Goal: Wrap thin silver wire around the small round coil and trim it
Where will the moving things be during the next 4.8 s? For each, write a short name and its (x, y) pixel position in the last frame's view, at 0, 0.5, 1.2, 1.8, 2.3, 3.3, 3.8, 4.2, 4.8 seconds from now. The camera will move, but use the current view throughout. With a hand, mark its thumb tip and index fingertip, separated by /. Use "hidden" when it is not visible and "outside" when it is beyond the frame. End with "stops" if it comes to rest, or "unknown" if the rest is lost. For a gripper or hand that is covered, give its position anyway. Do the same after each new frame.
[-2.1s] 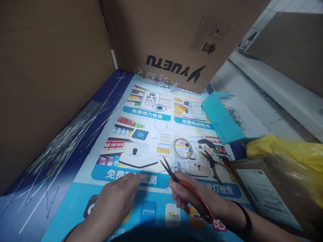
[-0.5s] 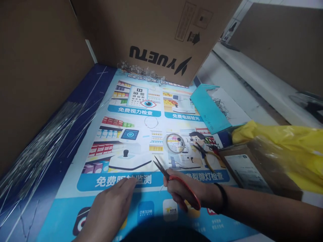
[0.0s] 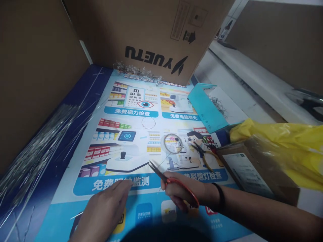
red-handled scissors: (173, 183) (210, 172) (213, 153) (217, 154) (225, 155) stops
piece of thin silver wire: (144, 174) (145, 168) (167, 146) (175, 137) (167, 125) (158, 113) (159, 114) (164, 116) (160, 119)
left hand: (126, 189)/(132, 184) (126, 187)/(131, 177) (154, 148)/(156, 147) (158, 139)/(160, 142) unknown
right hand: (165, 193)/(165, 191) (196, 175)/(192, 166) (206, 151)/(200, 143) (190, 142)/(184, 141) (189, 128)/(186, 130) (178, 108)/(177, 111) (180, 109)/(178, 111) (181, 115)/(178, 119) (177, 122)/(175, 123)

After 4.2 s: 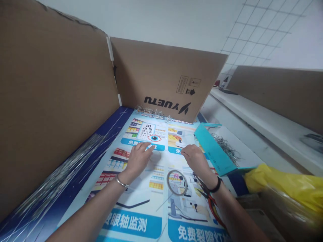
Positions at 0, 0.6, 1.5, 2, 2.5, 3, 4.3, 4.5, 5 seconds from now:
piece of thin silver wire: (168, 151) (165, 153) (162, 151) (163, 153) (162, 161) (169, 160) (167, 161) (167, 161) (168, 166)
left hand: (150, 152)/(154, 147) (150, 156)/(153, 155) (146, 151)/(149, 152) (154, 152)/(153, 153) (159, 155)/(156, 154) (155, 160)/(162, 159) (160, 165)/(161, 166) (160, 167)/(163, 168) (161, 170)/(167, 169)
right hand: (184, 151)/(181, 155) (180, 158)/(178, 159) (176, 157)/(173, 159) (173, 155)/(173, 156) (170, 157)/(171, 159) (176, 155)/(178, 156) (173, 158)/(174, 159) (173, 158)/(173, 157) (219, 188)/(217, 194)

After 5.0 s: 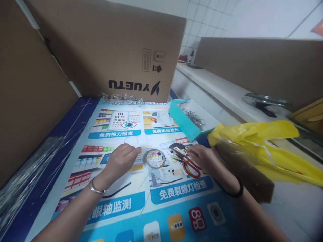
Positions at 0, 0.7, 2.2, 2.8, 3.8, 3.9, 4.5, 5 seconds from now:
red-handled scissors: (187, 163) (188, 164) (196, 166) (190, 161) stops
yellow-handled pliers: (181, 158) (181, 158) (181, 158) (185, 170) (146, 146) (139, 140) (128, 148) (121, 156)
piece of thin silver wire: (143, 148) (141, 147) (142, 148) (142, 148) (135, 143) (133, 141) stops
left hand: (136, 153)/(141, 150) (136, 152)/(140, 149) (136, 153)/(139, 150) (138, 153)/(140, 150) (129, 144)/(134, 142) (128, 143)/(132, 143) (131, 145)/(133, 149) (130, 144)/(132, 149)
right hand: (188, 152)/(187, 157) (192, 167)/(185, 159) (198, 171)/(191, 165) (191, 174)/(183, 166) (171, 156)/(159, 141) (161, 150)/(153, 137) (137, 155)/(136, 142) (127, 172)/(133, 144)

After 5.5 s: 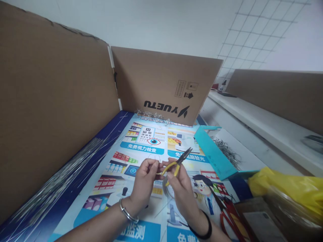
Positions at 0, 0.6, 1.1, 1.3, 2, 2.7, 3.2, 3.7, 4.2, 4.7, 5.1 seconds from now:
yellow-handled pliers: (177, 165) (173, 168) (173, 170) (173, 171) (170, 177) (173, 191) (172, 206) (170, 200) (193, 183) (200, 203) (198, 211)
piece of thin silver wire: (160, 161) (157, 156) (157, 159) (158, 159) (160, 167) (161, 172) (161, 194) (164, 180) (156, 175) (158, 194) (160, 198)
left hand: (158, 162)/(159, 165) (153, 159)/(154, 159) (157, 162)/(160, 161) (157, 162)/(161, 161) (155, 167)/(162, 166) (156, 164)/(161, 153) (167, 190)/(178, 187) (164, 174)/(168, 173) (158, 165)/(162, 166) (163, 181)/(165, 185) (166, 188)/(168, 191)
right hand: (168, 173)/(169, 162) (172, 173)/(168, 165) (171, 172)/(169, 168) (171, 172)/(170, 169) (170, 178)/(171, 189) (175, 193)/(174, 203) (176, 207)/(174, 218) (172, 205)/(172, 209) (192, 187)/(189, 182) (201, 205)/(199, 199) (201, 214)/(199, 209)

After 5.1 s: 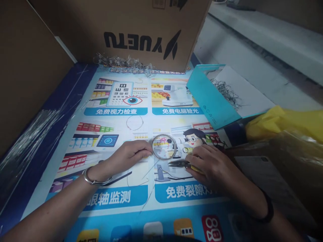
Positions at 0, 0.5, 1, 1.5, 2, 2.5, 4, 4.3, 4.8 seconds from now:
yellow-handled pliers: (187, 165) (186, 164) (186, 164) (185, 152) (184, 151) (175, 148) (181, 152) (185, 156) (184, 155)
piece of thin silver wire: (143, 165) (143, 166) (145, 165) (154, 161) (149, 161) (147, 162) (153, 155) (160, 164) (155, 157)
left hand: (150, 152)/(152, 154) (150, 152)/(152, 154) (150, 154)/(153, 157) (155, 154)/(158, 159) (150, 151)/(150, 156) (145, 155)/(144, 159) (150, 148)/(150, 155) (155, 153)/(155, 161) (153, 150)/(153, 156)
right hand: (190, 168)/(189, 164) (189, 167)/(186, 162) (188, 166)/(186, 160) (185, 158)/(185, 150) (184, 157)/(184, 149) (177, 148)/(176, 145) (181, 157)/(179, 150) (187, 162)/(180, 159) (180, 160)/(177, 156)

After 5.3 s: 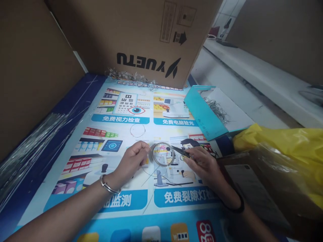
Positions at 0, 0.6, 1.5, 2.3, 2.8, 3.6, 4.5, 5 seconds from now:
piece of thin silver wire: (151, 157) (157, 170) (157, 162) (157, 162) (155, 160) (158, 160) stops
left hand: (149, 149)/(149, 154) (155, 163)/(154, 167) (151, 166)/(151, 170) (154, 165)/(151, 169) (153, 162)/(151, 166) (154, 161)/(154, 166) stops
right hand: (187, 158)/(185, 153) (184, 159)/(186, 150) (166, 151)/(167, 153) (162, 151)/(163, 153) (162, 151)/(163, 154) (161, 157)/(162, 161) (162, 156)/(161, 159) (163, 155)/(162, 159)

